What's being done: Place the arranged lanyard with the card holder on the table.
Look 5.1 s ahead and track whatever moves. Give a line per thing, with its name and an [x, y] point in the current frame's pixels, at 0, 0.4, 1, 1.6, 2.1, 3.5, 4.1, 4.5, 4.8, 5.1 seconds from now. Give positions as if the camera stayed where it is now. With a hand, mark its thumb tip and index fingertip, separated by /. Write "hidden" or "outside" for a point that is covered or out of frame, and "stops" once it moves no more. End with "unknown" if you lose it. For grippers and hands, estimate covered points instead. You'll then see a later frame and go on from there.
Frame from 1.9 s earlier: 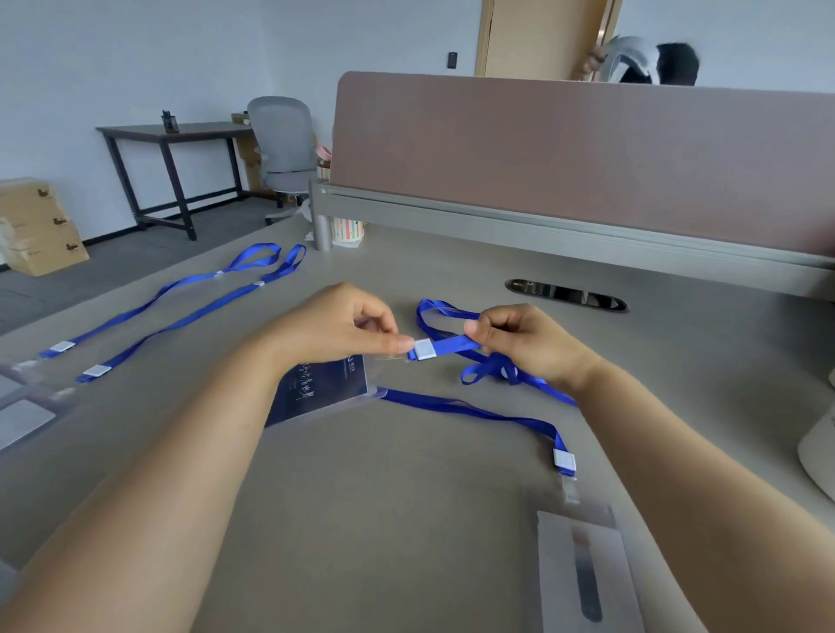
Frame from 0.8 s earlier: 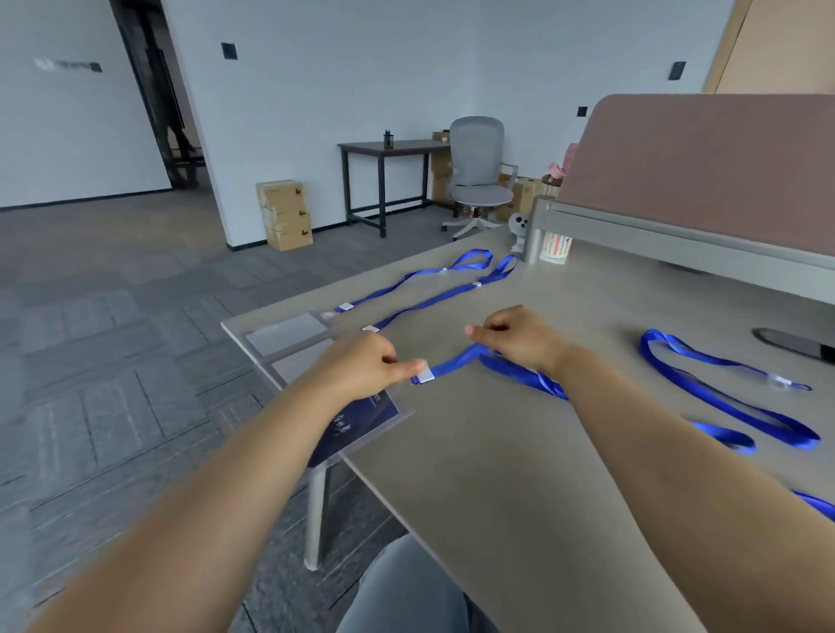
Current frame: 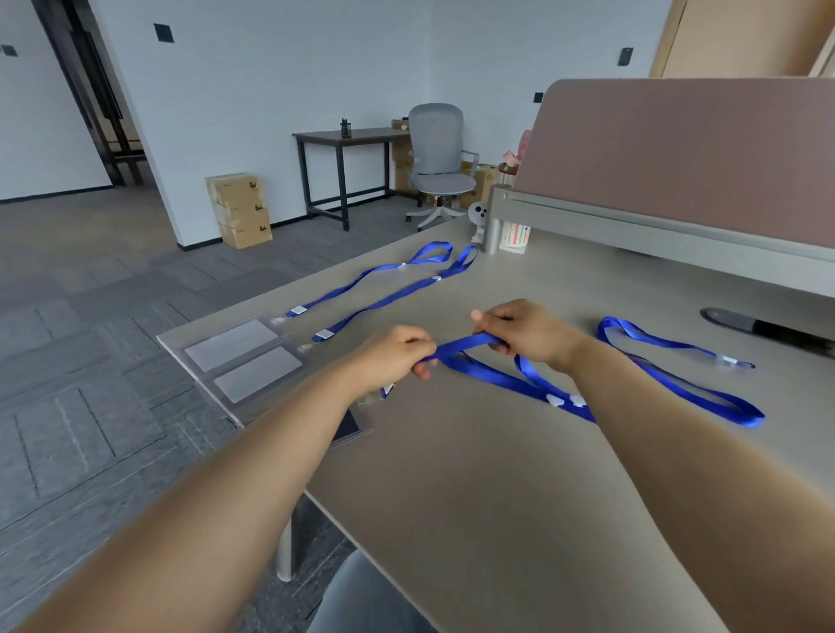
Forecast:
blue lanyard with dark card holder: [446, 350] [472, 340] [544, 357] [498, 313] [441, 291] [420, 349] [395, 361] [384, 355] stops
left hand: [428, 343]/[433, 364] [437, 327]/[420, 348] [555, 335]/[559, 367] [475, 308]/[476, 322] [432, 289]/[435, 287] [393, 333]/[383, 336] [346, 381]/[325, 393] [323, 377]/[324, 371] [320, 379]/[325, 372] [325, 373]/[329, 370]
right hand: [468, 312]/[479, 348] [530, 335]/[539, 365] [580, 342]/[587, 354] [571, 336]/[563, 333] [501, 277]/[489, 277] [430, 308]/[424, 311] [392, 355]/[394, 355] [382, 350]/[382, 352] [383, 351]/[379, 350] [384, 348]/[380, 344]

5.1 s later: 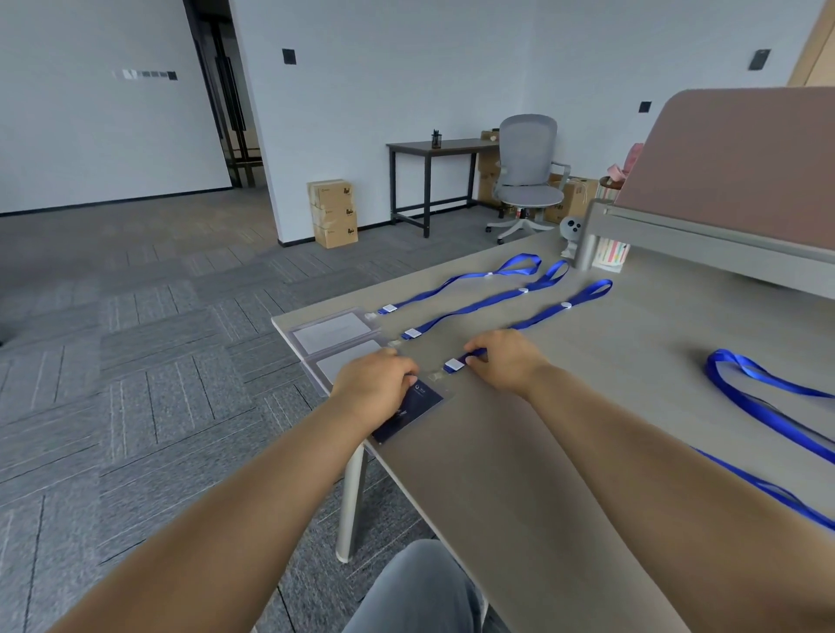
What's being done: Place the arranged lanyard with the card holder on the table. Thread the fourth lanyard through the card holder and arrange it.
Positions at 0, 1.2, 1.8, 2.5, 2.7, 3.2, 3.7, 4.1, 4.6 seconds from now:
blue lanyard with dark card holder: [466, 359] [478, 331] stops
blue lanyard with round slider: [751, 484] [751, 484] [806, 527] [804, 499] [831, 499] outside outside outside outside
clear card holder with white card: outside outside [784, 618] [758, 543] [765, 538] [816, 538] [797, 526] [806, 519] [788, 517]
left hand: [414, 369]/[417, 367] [678, 455]/[670, 456] outside outside outside outside outside outside outside
right hand: [470, 353]/[465, 349] [788, 452]/[767, 454] outside outside outside outside outside outside outside

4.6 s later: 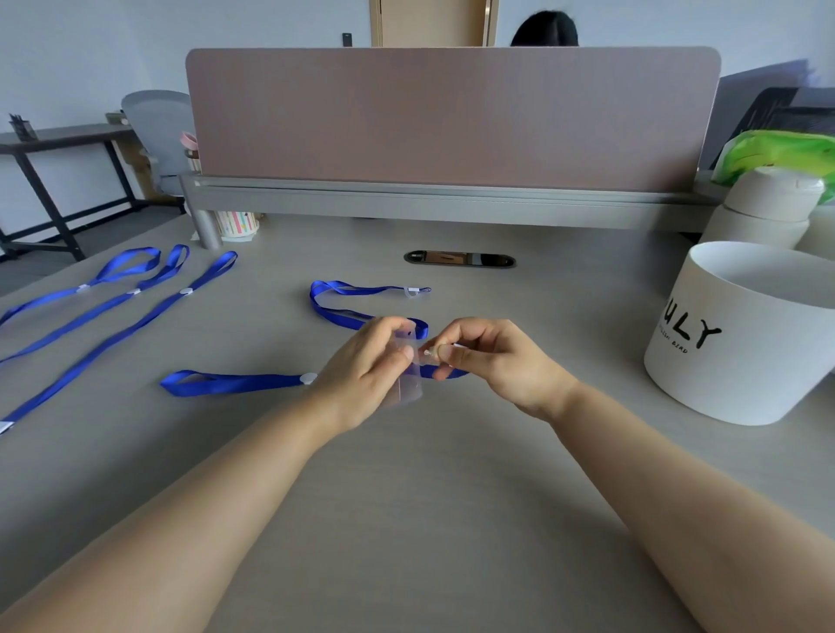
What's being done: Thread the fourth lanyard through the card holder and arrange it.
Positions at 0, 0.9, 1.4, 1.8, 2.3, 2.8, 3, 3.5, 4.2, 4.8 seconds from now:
blue lanyard with round slider: [284, 381] [468, 389] [416, 333] [438, 362] [586, 265] [782, 274] hidden hidden hidden hidden
clear card holder with white card: [404, 381] [337, 456] [368, 390] [354, 377] [477, 323] [597, 311] [571, 304] [337, 338] [325, 346] [344, 372]
blue lanyard with white clip: [334, 315] [334, 315] [334, 315] [334, 315] [334, 315] [334, 315] [334, 315] [334, 315] [355, 303] [381, 310]
left hand: [409, 341]/[418, 326] [422, 432]/[394, 422] [412, 314]/[411, 341] [376, 285]/[398, 306] [484, 241]/[469, 268] [570, 275]/[604, 255] [558, 259]/[575, 253] [355, 275]/[347, 289] [327, 302]/[319, 304] [364, 326]/[352, 327]
right hand: [437, 352]/[433, 360] [559, 285]/[561, 279] [459, 342]/[462, 341] [445, 385]/[456, 368] [599, 256]/[600, 243] [822, 244]/[782, 227] [770, 243]/[735, 232] [467, 287]/[446, 288] [389, 296]/[386, 294] [429, 333]/[431, 335]

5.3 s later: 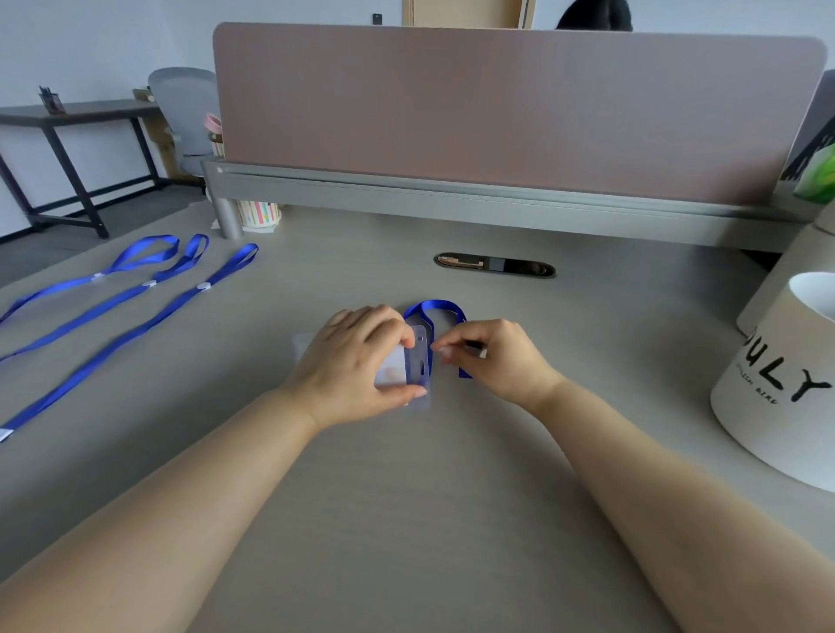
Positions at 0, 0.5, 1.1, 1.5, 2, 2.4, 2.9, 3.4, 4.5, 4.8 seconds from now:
clear card holder with white card: [389, 368] [391, 372] [393, 373] [394, 376] [388, 378] [390, 379] [374, 380] [368, 394] [358, 425] [357, 428]
blue lanyard with white clip: [433, 308] [444, 314] [424, 325] [426, 324] [431, 322] [443, 319] [435, 321] [430, 325] [428, 332] [427, 334]
left hand: [422, 386]/[401, 342] [425, 387]/[407, 352] [424, 388]/[406, 352] [422, 394]/[409, 357] [422, 371]/[410, 366] [422, 349]/[413, 357] [432, 368]/[408, 317] [424, 373]/[403, 347] [414, 361]/[409, 367] [414, 363]/[412, 367]
right hand: [447, 350]/[432, 352] [447, 364]/[435, 366] [433, 365]/[432, 335] [434, 364]/[434, 338] [435, 357]/[441, 335] [440, 342]/[445, 321] [432, 362]/[444, 326] [419, 372]/[440, 334] [420, 355]/[445, 329] [420, 356]/[440, 329]

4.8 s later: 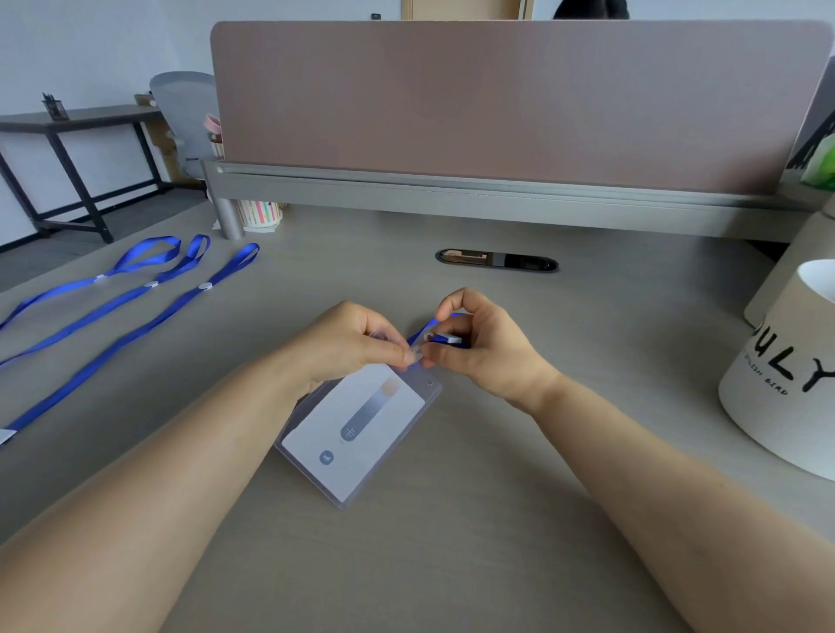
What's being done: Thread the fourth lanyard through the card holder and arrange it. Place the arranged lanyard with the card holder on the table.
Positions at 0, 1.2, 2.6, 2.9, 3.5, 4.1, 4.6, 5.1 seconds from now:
clear card holder with white card: [359, 424] [258, 394] [147, 497] [107, 543] [49, 593] [59, 595] stops
blue lanyard with white clip: [428, 328] [422, 330] [252, 342] [203, 313] [186, 340] [207, 341] [232, 313] [243, 319]
left hand: [415, 358]/[413, 362] [367, 323]/[356, 361] [106, 449]/[103, 442] [73, 475]/[129, 417] [74, 468]/[100, 464] [173, 375]/[191, 367] [226, 339]/[226, 325] [225, 342]/[238, 316]
right hand: [422, 352]/[441, 323] [460, 322]/[438, 323] [283, 316]/[257, 291] [227, 357]/[178, 360] [188, 394]/[170, 390] [223, 353]/[211, 333] [288, 302]/[282, 301] [300, 284]/[277, 272]

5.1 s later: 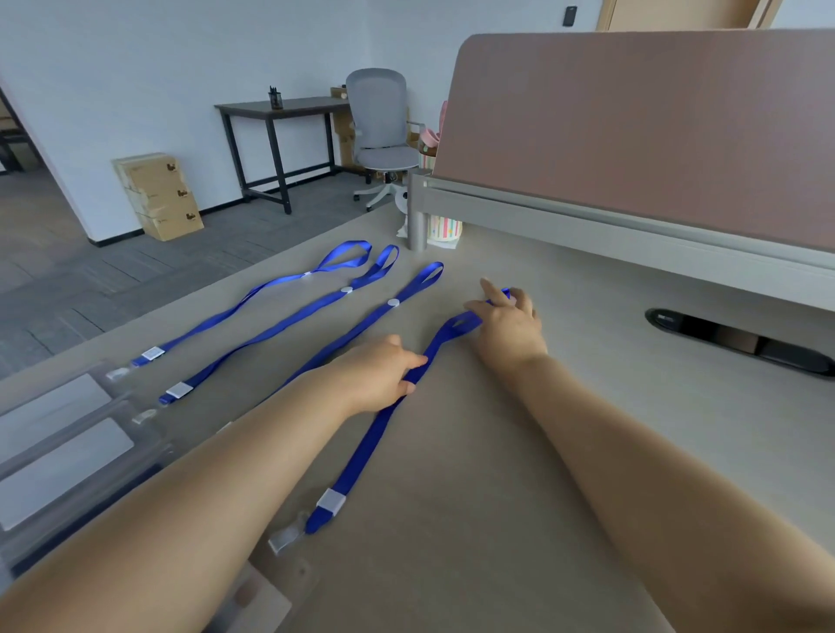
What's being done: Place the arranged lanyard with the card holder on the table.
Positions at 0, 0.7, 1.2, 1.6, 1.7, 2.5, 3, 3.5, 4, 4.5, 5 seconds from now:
clear card holder with white card: [250, 603] [250, 603] [250, 603] [250, 603] [250, 603] [250, 603] [250, 603] [250, 603] [250, 603] [238, 597] [251, 573]
blue lanyard with white clip: [431, 352] [427, 371] [423, 368] [431, 368] [433, 367] [458, 361] [416, 364] [399, 374] [380, 402] [383, 390] [384, 403]
left hand: [416, 379]/[428, 350] [420, 402]/[405, 367] [388, 376]/[401, 369] [412, 387]/[423, 374] [415, 385]/[425, 375] [445, 375]/[450, 366] [409, 424]/[424, 360] [369, 441]/[406, 371] [338, 498]/[318, 442] [269, 591]/[244, 545] [297, 539]/[277, 512]
right hand: [491, 325]/[467, 305] [453, 349]/[440, 348] [461, 342]/[454, 345] [475, 340]/[455, 338] [474, 341]/[460, 335] [502, 336]/[488, 335] [437, 331]/[452, 320] [416, 339]/[432, 311] [377, 393]/[384, 381] [354, 422]/[378, 411] [337, 488]/[311, 478]

